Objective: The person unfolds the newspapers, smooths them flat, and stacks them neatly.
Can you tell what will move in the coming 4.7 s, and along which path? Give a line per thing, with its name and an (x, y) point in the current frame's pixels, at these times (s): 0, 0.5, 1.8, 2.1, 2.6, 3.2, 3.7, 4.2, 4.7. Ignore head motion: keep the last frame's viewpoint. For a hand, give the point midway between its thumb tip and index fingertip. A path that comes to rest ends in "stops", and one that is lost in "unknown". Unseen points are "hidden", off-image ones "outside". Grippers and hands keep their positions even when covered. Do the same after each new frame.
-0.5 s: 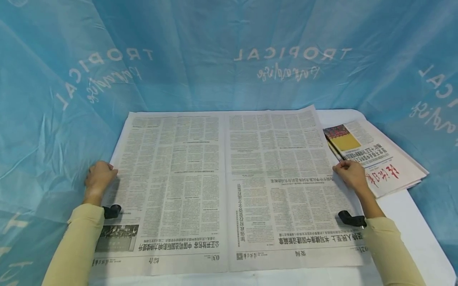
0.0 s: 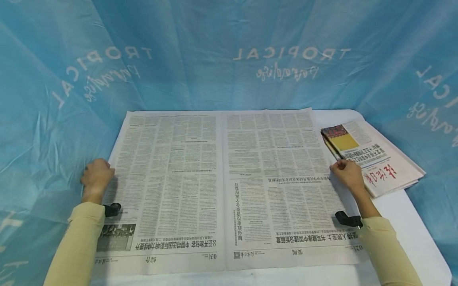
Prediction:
newspaper with red masthead and color pictures: (368, 156) (368, 156) (368, 156) (367, 155) (361, 156) (344, 165) (333, 168) (322, 171) (309, 174)
left hand: (108, 170) (111, 171) (204, 153) (227, 156) (246, 160) (257, 164) (258, 166) stops
right hand: (336, 168) (335, 169) (359, 178) (357, 180) (352, 185) (333, 190) (320, 191) (305, 193) (289, 195)

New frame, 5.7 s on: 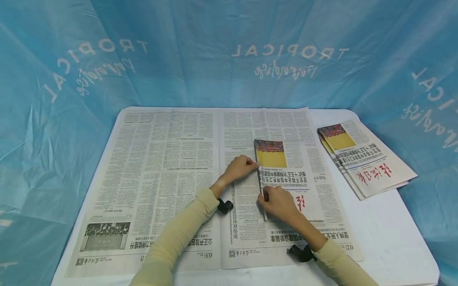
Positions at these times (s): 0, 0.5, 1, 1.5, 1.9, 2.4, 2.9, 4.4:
newspaper with red masthead and color pictures: (286, 179) (283, 179) (281, 179) (277, 179) (270, 181) (262, 181) (254, 182) (252, 182)
left hand: (259, 167) (256, 169) (255, 169) (251, 169) (246, 171) (237, 171) (228, 172) (229, 146)
right hand: (265, 199) (260, 202) (257, 199) (262, 191) (265, 190) (266, 190) stops

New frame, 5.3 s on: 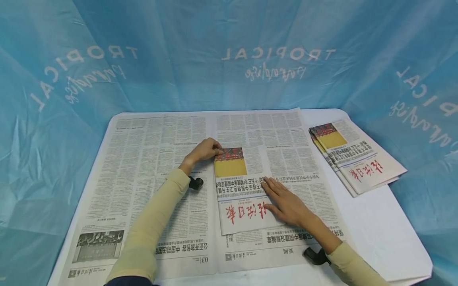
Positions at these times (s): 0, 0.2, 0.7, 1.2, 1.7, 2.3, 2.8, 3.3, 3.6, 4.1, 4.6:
newspaper with red masthead and color pictures: (247, 187) (247, 187) (247, 188) (247, 188) (246, 187) (246, 188) (246, 188) (245, 187) (245, 187) (243, 190) (232, 193)
left hand: (223, 152) (224, 152) (223, 152) (223, 153) (223, 153) (223, 153) (223, 152) (219, 151) (219, 150) (218, 153) (211, 162)
right hand: (265, 194) (264, 195) (268, 191) (278, 184) (275, 179) (263, 191) stops

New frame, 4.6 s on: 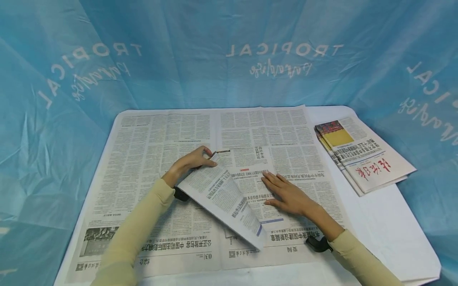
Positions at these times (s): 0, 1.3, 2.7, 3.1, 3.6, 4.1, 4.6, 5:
left hand: (214, 160) (189, 165) (180, 170) (182, 170) (182, 171) (184, 169) stops
right hand: (265, 190) (273, 191) (281, 173) (279, 172) (279, 172) (279, 172) (276, 171) (280, 167)

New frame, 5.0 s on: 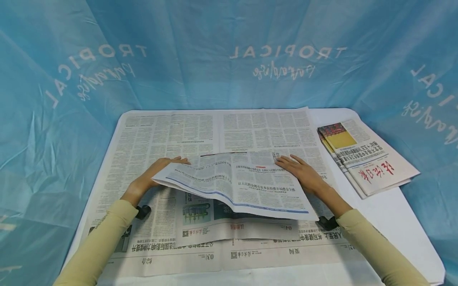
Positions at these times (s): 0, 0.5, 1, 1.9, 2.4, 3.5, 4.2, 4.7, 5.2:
newspaper with red masthead and color pictures: (235, 188) (236, 189) (237, 181) (235, 171) (234, 168) (231, 170) (232, 172) (232, 177) (232, 179)
left hand: (188, 170) (184, 162) (182, 157) (182, 159) (180, 164) (178, 167) stops
right hand: (283, 168) (284, 164) (291, 160) (286, 156) (285, 158) (287, 164) stops

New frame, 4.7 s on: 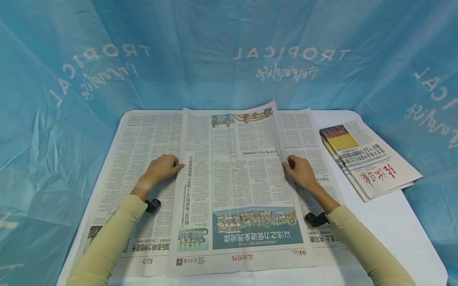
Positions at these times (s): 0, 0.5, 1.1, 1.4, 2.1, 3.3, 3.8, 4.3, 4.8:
left hand: (179, 168) (180, 169) (180, 168) (180, 169) (189, 162) (278, 165) (281, 164) (283, 162) (277, 165)
right hand: (286, 165) (286, 165) (290, 193) (291, 202) (291, 204) (290, 206) (291, 209) stops

